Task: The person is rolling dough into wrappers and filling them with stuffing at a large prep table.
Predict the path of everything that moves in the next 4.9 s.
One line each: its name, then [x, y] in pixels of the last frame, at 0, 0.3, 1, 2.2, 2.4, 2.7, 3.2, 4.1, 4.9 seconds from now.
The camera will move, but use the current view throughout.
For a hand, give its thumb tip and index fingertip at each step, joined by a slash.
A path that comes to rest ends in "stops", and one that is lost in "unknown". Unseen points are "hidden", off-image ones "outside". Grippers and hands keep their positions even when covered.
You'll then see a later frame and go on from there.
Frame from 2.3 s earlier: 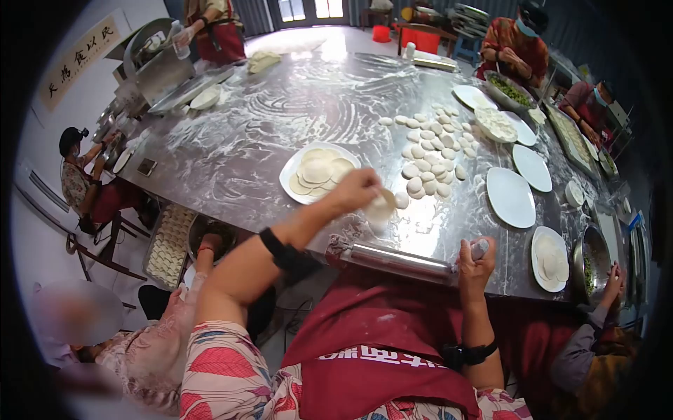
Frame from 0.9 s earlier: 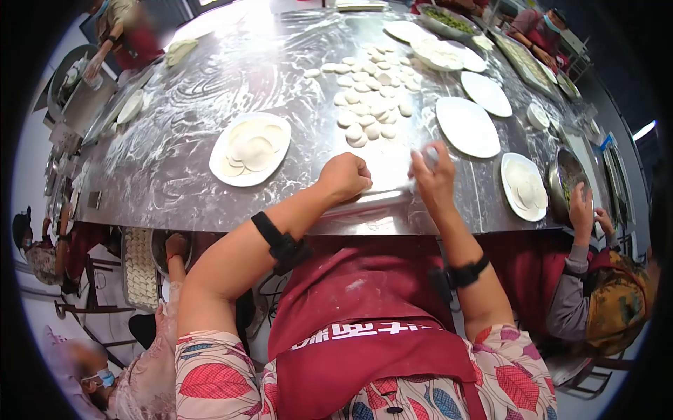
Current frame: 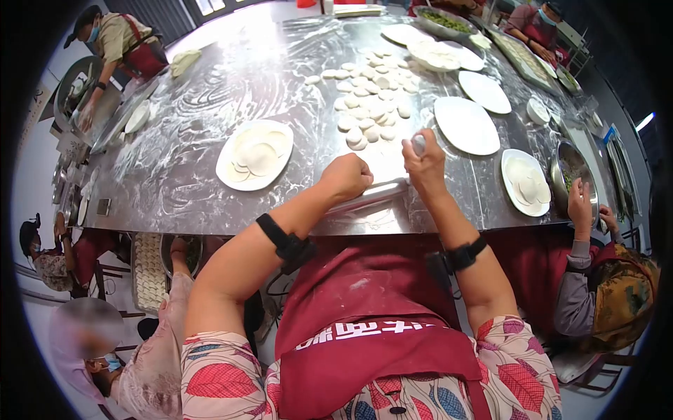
metal rolling pin with handle: [366, 196] [365, 216] [364, 204] [365, 196] [369, 221] [365, 198] [365, 194] [354, 219] [360, 216]
round dough wrapper: hidden [372, 196] [378, 189] [377, 182] [375, 197] [378, 183] [336, 170] [262, 151] [262, 151]
left hand: [370, 184]/[369, 180] [362, 187]/[359, 184] [372, 185]/[369, 184] [373, 183]/[370, 182] [370, 187]/[367, 181] [374, 183]/[371, 181] [372, 177]/[365, 176] [363, 152]/[368, 137] [366, 179]/[364, 172]
right hand: [404, 143]/[415, 142] [418, 173]/[428, 170] [413, 162]/[424, 158] [408, 147]/[418, 143] [420, 186]/[431, 182] [406, 145]/[417, 140] [406, 140]/[414, 132] [419, 177]/[428, 176] [419, 178]/[426, 176]

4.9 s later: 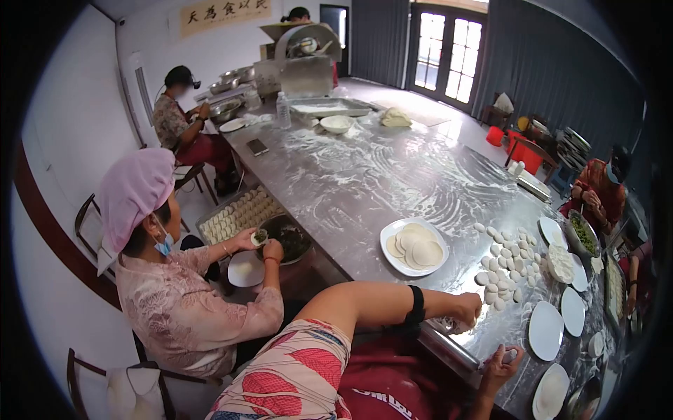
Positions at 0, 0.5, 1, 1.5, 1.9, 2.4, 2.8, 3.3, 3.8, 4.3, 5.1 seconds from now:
round dough wrapper: hidden hidden hidden [461, 334] [460, 333] [460, 336] [461, 336] [460, 336] [463, 333] [462, 337] [453, 295]
left hand: [469, 325]/[471, 320] [468, 332]/[467, 331] [462, 325]/[462, 326] [460, 326]/[460, 325] [463, 332]/[465, 329] [460, 330]/[459, 328] [461, 330]/[460, 328] [461, 328]/[461, 326] [468, 324]/[467, 321] [464, 326]/[465, 324] [456, 288]/[457, 279]
right hand: [502, 347]/[507, 348] [509, 328]/[511, 332] [508, 331]/[513, 334] [507, 341]/[513, 341] [508, 338]/[511, 342] [507, 343]/[512, 343] [504, 344]/[509, 346] [501, 349]/[506, 351] [503, 343]/[510, 345] [502, 346]/[508, 347] [503, 350]/[508, 350]

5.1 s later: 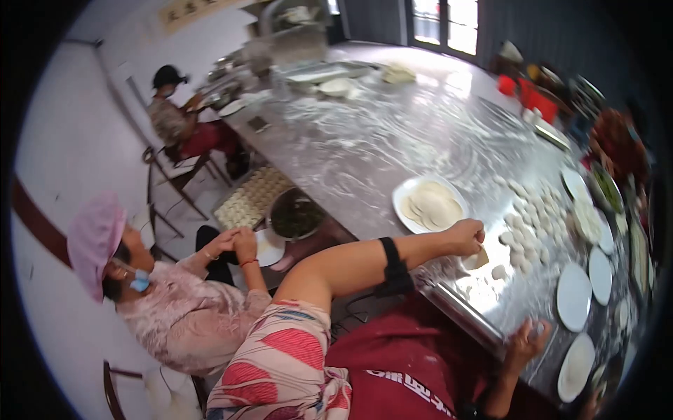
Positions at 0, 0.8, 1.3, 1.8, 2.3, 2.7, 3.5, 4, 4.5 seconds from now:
round dough wrapper: [474, 258] [451, 208] stops
round dough wrapper: [498, 272] [502, 272] [495, 287] [488, 303] [484, 299] [481, 298] [485, 300] stops
left hand: [477, 250]/[478, 240] [492, 276]/[498, 265] [492, 278]/[500, 270] [489, 304]/[492, 301] [484, 289]/[484, 290] [484, 289]/[482, 289] [483, 292]/[487, 291] [483, 289]/[485, 287] [489, 293]/[483, 294]
right hand: [529, 320]/[534, 321] [531, 314]/[533, 319] [531, 315]/[533, 320] [532, 311]/[535, 315] [532, 310]/[536, 313] [533, 310]/[538, 311] [533, 307]/[540, 308] [529, 319]/[535, 320] [532, 308]/[537, 311]

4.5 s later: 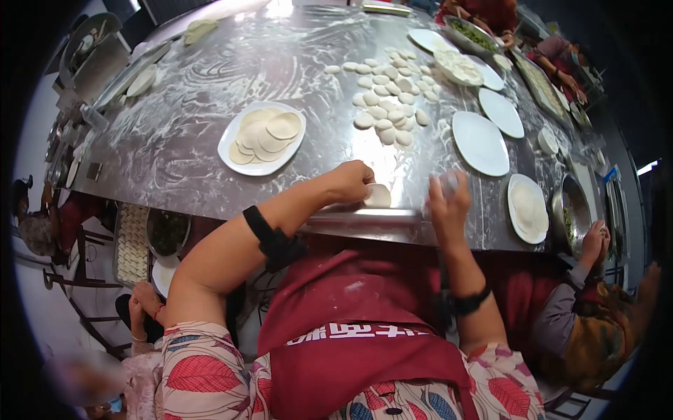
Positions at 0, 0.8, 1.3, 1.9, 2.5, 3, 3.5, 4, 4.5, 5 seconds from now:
metal rolling pin with handle: [366, 216] [365, 220] [372, 215] [386, 226] [372, 213] [367, 204] [368, 197] [363, 222] [363, 219] [376, 222]
round dough wrapper: [377, 196] [380, 195] [381, 195] [381, 196] [380, 190] [379, 184] [378, 185] [329, 155] [275, 129] [275, 129]
left hand: [372, 188]/[368, 192] [378, 189]/[375, 183] [387, 193]/[373, 186] [374, 187]/[371, 184] [376, 184]/[372, 179] [371, 179]/[370, 177] [371, 183]/[371, 180] [326, 150]/[322, 136] [247, 57]/[229, 42] [234, 59]/[232, 46]
right hand: [434, 179]/[442, 180] [434, 180]/[444, 176] [433, 182]/[439, 177] [435, 188]/[451, 183] [431, 172]/[443, 170] [426, 159]/[439, 157] [423, 146]/[432, 144] [436, 192]/[446, 194] [435, 187]/[445, 190] [431, 191]/[445, 181]

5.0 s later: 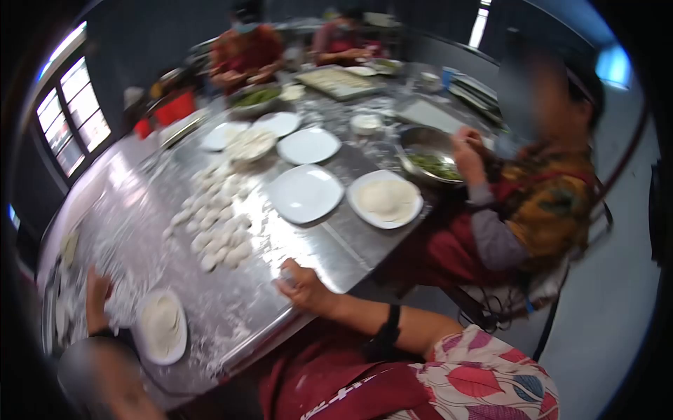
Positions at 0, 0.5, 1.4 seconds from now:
metal rolling pin with handle: [261, 337] [253, 349] [254, 340]
right hand: [279, 282]/[281, 266] [276, 292]/[274, 286] [277, 277]/[282, 273]

